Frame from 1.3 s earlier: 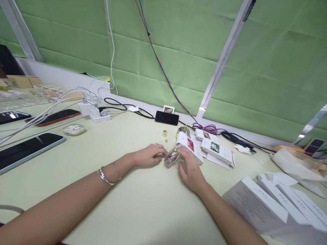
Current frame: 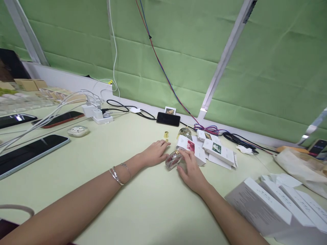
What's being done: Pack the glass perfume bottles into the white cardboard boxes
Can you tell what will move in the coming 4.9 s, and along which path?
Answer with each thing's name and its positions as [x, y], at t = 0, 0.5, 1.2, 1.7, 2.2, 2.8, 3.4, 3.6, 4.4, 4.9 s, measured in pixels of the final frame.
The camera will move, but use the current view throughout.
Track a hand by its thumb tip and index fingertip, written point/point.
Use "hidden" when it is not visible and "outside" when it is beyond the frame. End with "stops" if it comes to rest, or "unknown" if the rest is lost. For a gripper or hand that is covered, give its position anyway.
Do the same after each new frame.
small gold collar ring: [167, 141] [167, 141] [171, 140] [171, 148] [167, 152] [175, 153] hidden hidden hidden hidden
left hand: [168, 154]/[170, 145] [169, 145]/[163, 129] [171, 143]/[175, 132] [165, 150]/[173, 148] [166, 151]/[171, 143] [176, 155]/[175, 151] [176, 156]/[175, 156] stops
right hand: [181, 167]/[178, 150] [181, 167]/[178, 150] [181, 167]/[178, 151] [182, 166]/[178, 155] [178, 170]/[176, 159] stops

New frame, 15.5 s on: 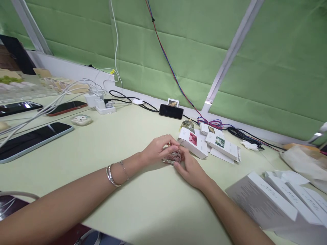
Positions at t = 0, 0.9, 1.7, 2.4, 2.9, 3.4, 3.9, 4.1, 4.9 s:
white box with red picture: [193, 142] [193, 142] [193, 142] [193, 142] [193, 141] [191, 141] [190, 141] [192, 140] [201, 140]
left hand: [176, 147]/[177, 148] [177, 146]/[175, 140] [177, 148]/[180, 142] [176, 148]/[181, 140] [177, 149]/[181, 144] [176, 149]/[179, 147] [177, 161]/[182, 149] [175, 162]/[180, 150] [172, 138]/[171, 132]
right hand: [177, 163]/[175, 149] [179, 161]/[179, 145] [180, 160]/[178, 145] [180, 160]/[177, 144] [197, 147]/[201, 136] [189, 151]/[186, 143] [189, 150]/[195, 136] [195, 150]/[196, 138] [200, 149]/[205, 145]

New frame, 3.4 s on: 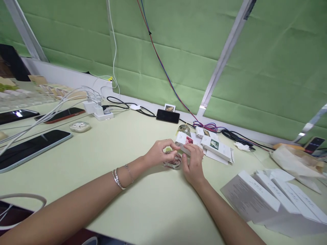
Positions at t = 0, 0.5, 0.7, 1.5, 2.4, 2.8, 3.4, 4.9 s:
pink glass perfume bottle: [173, 161] [173, 159] [172, 159] [171, 160] [175, 160] [171, 147] [178, 156] hidden
white box with red picture: [188, 144] [187, 145] [189, 144] [197, 143] [190, 147] [182, 153] [180, 153] [177, 154]
gold perfume cap: hidden hidden hidden [171, 140] [173, 147] [159, 137] [167, 156] hidden
left hand: [174, 152]/[177, 151] [176, 164]/[180, 153] [174, 165]/[178, 153] [170, 142]/[169, 136] [177, 166]/[177, 142] [172, 150]/[164, 133] [175, 165]/[177, 150] [170, 148]/[174, 141]
right hand: [186, 154]/[184, 147] [186, 153]/[192, 140] [192, 153]/[192, 142] [197, 152]/[201, 148] [196, 155]/[194, 146] [192, 158]/[185, 151] [184, 164]/[181, 155] [178, 161]/[183, 147]

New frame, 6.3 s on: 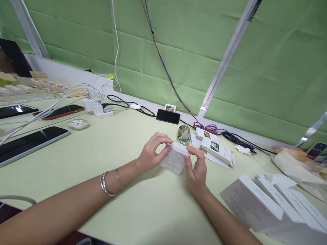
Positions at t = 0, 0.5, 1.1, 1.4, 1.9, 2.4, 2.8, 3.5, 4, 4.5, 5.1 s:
left hand: [169, 147]/[173, 144] [168, 147]/[173, 146] [167, 148]/[173, 147] [167, 148]/[173, 149] [167, 150]/[174, 152] [172, 157]/[175, 148] [171, 155]/[175, 150] [170, 153]/[176, 153] [171, 156]/[177, 154] [171, 155]/[177, 154] [170, 155]/[179, 153]
right hand: [188, 158]/[188, 151] [190, 158]/[188, 154] [190, 158]/[188, 156] [190, 158]/[188, 155] [190, 159]/[188, 153] [193, 158]/[189, 153] [192, 158]/[188, 154] [189, 158]/[186, 154] [187, 159]/[183, 156] [184, 162]/[183, 153] [184, 161]/[182, 152]

